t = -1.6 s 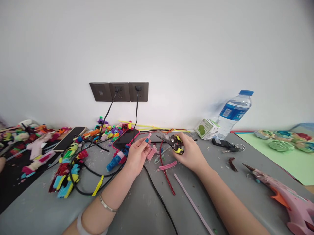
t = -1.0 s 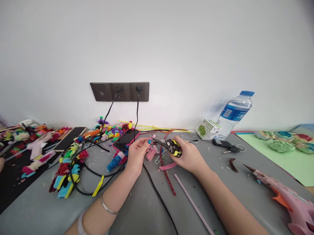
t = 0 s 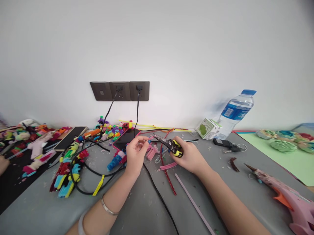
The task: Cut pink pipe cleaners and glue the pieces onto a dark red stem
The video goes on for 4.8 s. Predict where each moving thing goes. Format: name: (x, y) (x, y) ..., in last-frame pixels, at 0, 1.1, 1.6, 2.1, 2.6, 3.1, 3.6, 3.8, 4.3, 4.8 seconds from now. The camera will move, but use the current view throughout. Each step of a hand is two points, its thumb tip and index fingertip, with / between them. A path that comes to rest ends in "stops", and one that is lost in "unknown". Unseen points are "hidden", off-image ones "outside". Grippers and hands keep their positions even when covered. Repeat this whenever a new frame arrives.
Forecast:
yellow and black pliers: (174, 148) (174, 147) (175, 148) (175, 148) (179, 143) (184, 139) (195, 135) (193, 135) (189, 137) (177, 145)
long pale pink pipe cleaner: (194, 204) (194, 204) (194, 204) (194, 204) (194, 204) (208, 207) (159, 102) (162, 130) (160, 131) (163, 130)
short pink pipe cleaner snippet: (152, 138) (151, 138) (152, 139) (152, 138) (159, 130) (167, 122) (186, 111) (183, 112) (175, 116) (155, 133)
left hand: (148, 141)/(149, 140) (151, 139)/(151, 139) (152, 141)/(151, 141) (148, 143)/(150, 142) (165, 156)/(165, 152) (178, 176)/(181, 181) (141, 139)/(143, 138) (144, 143)/(150, 140) (145, 142)/(150, 135) (149, 142)/(153, 137)
right hand: (172, 153)/(174, 148) (172, 153)/(174, 149) (173, 153)/(176, 151) (173, 153)/(176, 151) (175, 147)/(182, 148) (179, 142)/(184, 145) (186, 136)/(191, 140) (185, 136)/(188, 139) (182, 139)/(185, 142) (174, 150)/(178, 149)

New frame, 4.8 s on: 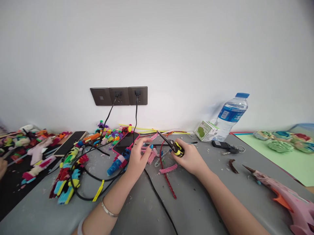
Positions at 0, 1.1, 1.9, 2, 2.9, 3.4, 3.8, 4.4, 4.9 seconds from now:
left hand: (149, 145)/(152, 141) (146, 145)/(151, 143) (145, 144)/(150, 143) (146, 144)/(150, 142) (142, 142)/(150, 143) (148, 143)/(152, 149) (149, 144)/(153, 149) (149, 145)/(153, 149) (147, 143)/(150, 147)

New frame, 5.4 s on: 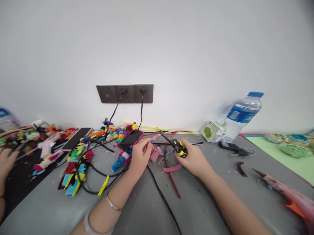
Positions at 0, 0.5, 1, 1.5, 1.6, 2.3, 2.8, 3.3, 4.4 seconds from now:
yellow and black pliers: (179, 148) (177, 150) (178, 151) (179, 151) (179, 151) (179, 150) (179, 151) (188, 140) (184, 140)
long pale pink pipe cleaner: (167, 133) (168, 133) (168, 132) (169, 133) (169, 133) (169, 132) (167, 133) (164, 133) (159, 128)
left hand: (151, 142)/(155, 143) (151, 141)/(155, 143) (153, 141)/(157, 143) (154, 139)/(156, 148) (155, 140)/(156, 148) (157, 141)/(156, 148) (155, 142)/(155, 149) (150, 144)/(149, 150) (165, 167)/(167, 166)
right hand: (176, 153)/(180, 151) (175, 156)/(177, 152) (175, 155)/(177, 153) (175, 155)/(178, 153) (175, 155)/(177, 153) (176, 155)/(178, 154) (176, 155)/(178, 154) (185, 145)/(187, 137) (182, 147)/(182, 135)

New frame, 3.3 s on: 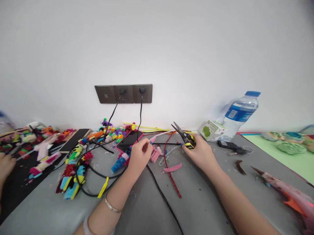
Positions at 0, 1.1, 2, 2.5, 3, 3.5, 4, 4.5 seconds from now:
yellow and black pliers: (188, 139) (184, 140) (182, 143) (185, 138) stops
long pale pink pipe cleaner: (164, 133) (159, 127) stops
pink pipe cleaner piece: (173, 168) (174, 165) (175, 160) (172, 151) (168, 149) stops
pink pipe cleaner piece: (174, 170) (174, 167) (169, 158) (170, 162) stops
left hand: (150, 144)/(149, 150) (165, 167)/(168, 166) (163, 164)/(168, 165) (162, 155)/(166, 156) (161, 153)/(165, 152) (165, 148)/(161, 147) stops
right hand: (185, 144)/(186, 137) (182, 146)/(181, 135) (178, 150)/(179, 137) (178, 143)/(171, 144) (173, 147)/(171, 150) (172, 153)/(169, 155) stops

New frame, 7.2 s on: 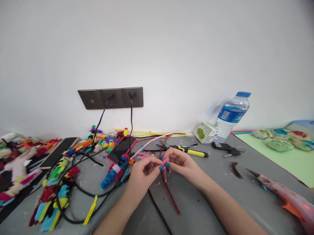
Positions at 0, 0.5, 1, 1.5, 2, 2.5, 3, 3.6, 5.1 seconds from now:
left hand: (161, 166)/(163, 165) (160, 166)/(163, 166) (161, 166)/(163, 165) (160, 166)/(162, 166) (159, 166)/(163, 166) (159, 164)/(161, 163) (159, 164)/(160, 166) (155, 163)/(156, 171) (163, 163)/(160, 165)

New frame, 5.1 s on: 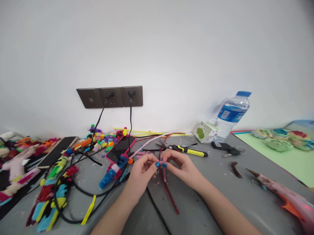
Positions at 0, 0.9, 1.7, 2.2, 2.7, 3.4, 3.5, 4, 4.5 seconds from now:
pink hot glue gun: (291, 199) (291, 199) (291, 199) (297, 207) (243, 144) (186, 155) stops
pink pipe cleaner piece: (161, 163) (161, 161) (143, 153) (145, 154) (142, 151) (144, 152) (144, 152) (146, 152) (147, 153)
left hand: (162, 162)/(159, 164) (161, 163)/(157, 167) (146, 155)/(142, 159) (148, 156)/(144, 158) (144, 152)/(140, 155) (146, 151)/(141, 157) (146, 152)/(141, 157) (147, 154)/(142, 159) (145, 155)/(143, 159)
right hand: (161, 162)/(163, 165) (164, 158)/(165, 162) (221, 155)/(221, 165) (292, 212)/outside (245, 158)/(245, 185) (188, 161)/(190, 177) (189, 160)/(190, 177) (187, 161)/(182, 171) (186, 162)/(181, 173)

